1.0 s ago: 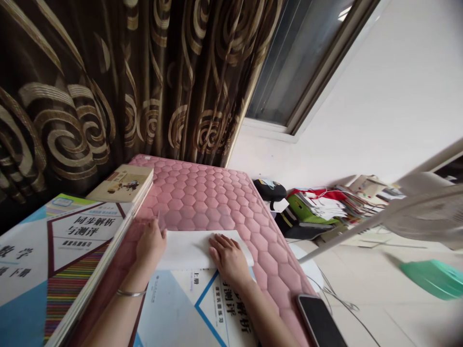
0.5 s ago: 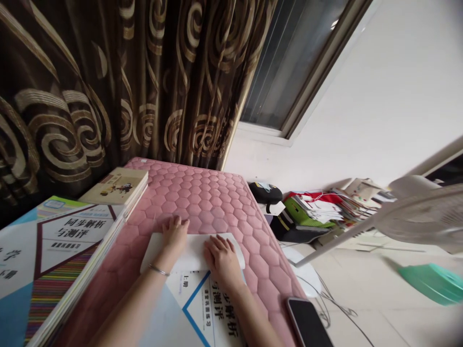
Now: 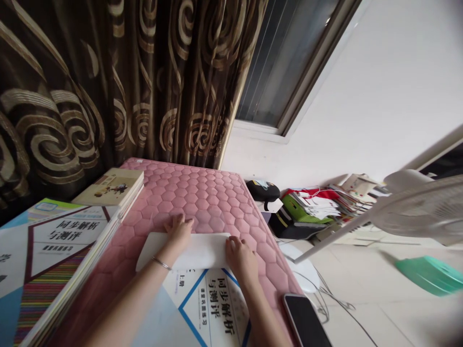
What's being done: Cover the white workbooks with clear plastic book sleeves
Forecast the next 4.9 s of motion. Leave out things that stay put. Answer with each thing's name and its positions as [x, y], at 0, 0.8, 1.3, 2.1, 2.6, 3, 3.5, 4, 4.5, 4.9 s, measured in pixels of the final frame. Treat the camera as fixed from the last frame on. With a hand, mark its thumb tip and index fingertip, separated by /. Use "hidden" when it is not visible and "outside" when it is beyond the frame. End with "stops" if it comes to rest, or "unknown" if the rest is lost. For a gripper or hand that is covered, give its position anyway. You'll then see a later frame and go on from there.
white and blue workbook: [191, 278] [192, 275] [194, 275] [191, 274] [191, 274] [190, 271] [188, 270] [189, 270] [188, 269] [188, 274]
clear plastic book sleeve: [190, 241] [189, 238] [189, 238] [189, 235] [191, 236] [192, 228] [191, 224] [191, 223] [189, 227] [188, 237]
left hand: [187, 227]/[193, 222] [197, 226]/[204, 222] [191, 226]/[198, 222] [153, 230]/[149, 221] [148, 237]/[143, 229] unknown
right hand: [230, 240]/[229, 239] [229, 237]/[225, 234] [226, 235]/[228, 233] [227, 228]/[230, 234] [227, 233]/[227, 238] [229, 228]/[233, 234] [233, 225]/[236, 232] [235, 220]/[237, 227] [235, 226]/[235, 233] [230, 235]/[234, 245]

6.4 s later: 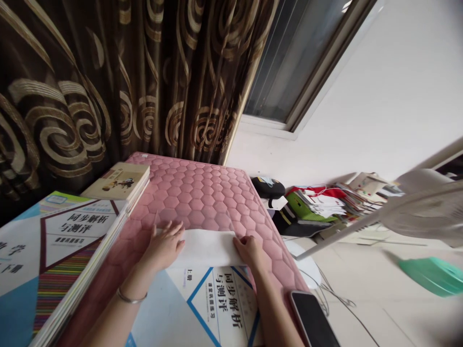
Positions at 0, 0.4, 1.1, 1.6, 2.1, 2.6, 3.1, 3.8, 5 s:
white and blue workbook: [197, 274] [196, 273] [197, 271] [196, 270] [196, 268] [194, 267] [197, 264] stops
clear plastic book sleeve: [197, 238] [193, 236] [194, 234] [197, 232] [197, 234] [195, 234] [200, 224] stops
left hand: [182, 241]/[187, 231] [213, 242]/[213, 229] [216, 243]/[213, 228] [165, 234]/[168, 233] [155, 233]/[149, 235] [157, 232]/[151, 231] [157, 227]/[158, 231] stops
right hand: [235, 238]/[239, 248] [235, 236]/[238, 246] [235, 231]/[236, 240] [237, 228]/[239, 237] [238, 231]/[239, 241] [238, 231]/[237, 239] [243, 225]/[241, 232] unknown

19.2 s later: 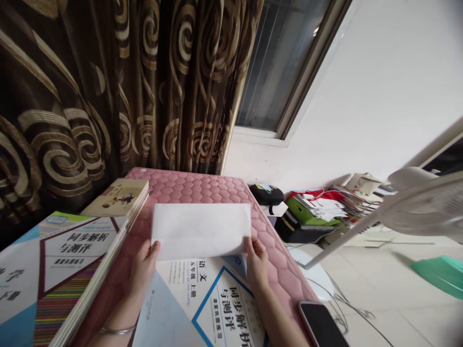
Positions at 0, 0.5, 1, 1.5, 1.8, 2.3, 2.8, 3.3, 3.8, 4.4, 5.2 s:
white and blue workbook: [200, 265] [201, 265] [200, 265] [197, 266] [196, 266] [198, 269] [198, 280] [197, 282] [200, 279] stops
clear plastic book sleeve: [201, 230] [202, 229] [200, 225] [196, 233] [195, 233] [198, 235] [198, 246] stops
left hand: [162, 241]/[161, 245] [159, 239]/[159, 241] [165, 245]/[158, 228] [178, 258]/[184, 247] [210, 344]/[217, 323] outside/[212, 332] unknown
right hand: [246, 238]/[244, 243] [247, 237]/[244, 245] [242, 227]/[242, 235] [233, 228]/[232, 230] [235, 227]/[233, 228] [182, 247]/[185, 230] [183, 258]/[187, 240] [202, 252]/[204, 236] [215, 252]/[217, 237] [185, 229]/[189, 219] [217, 229]/[223, 220]

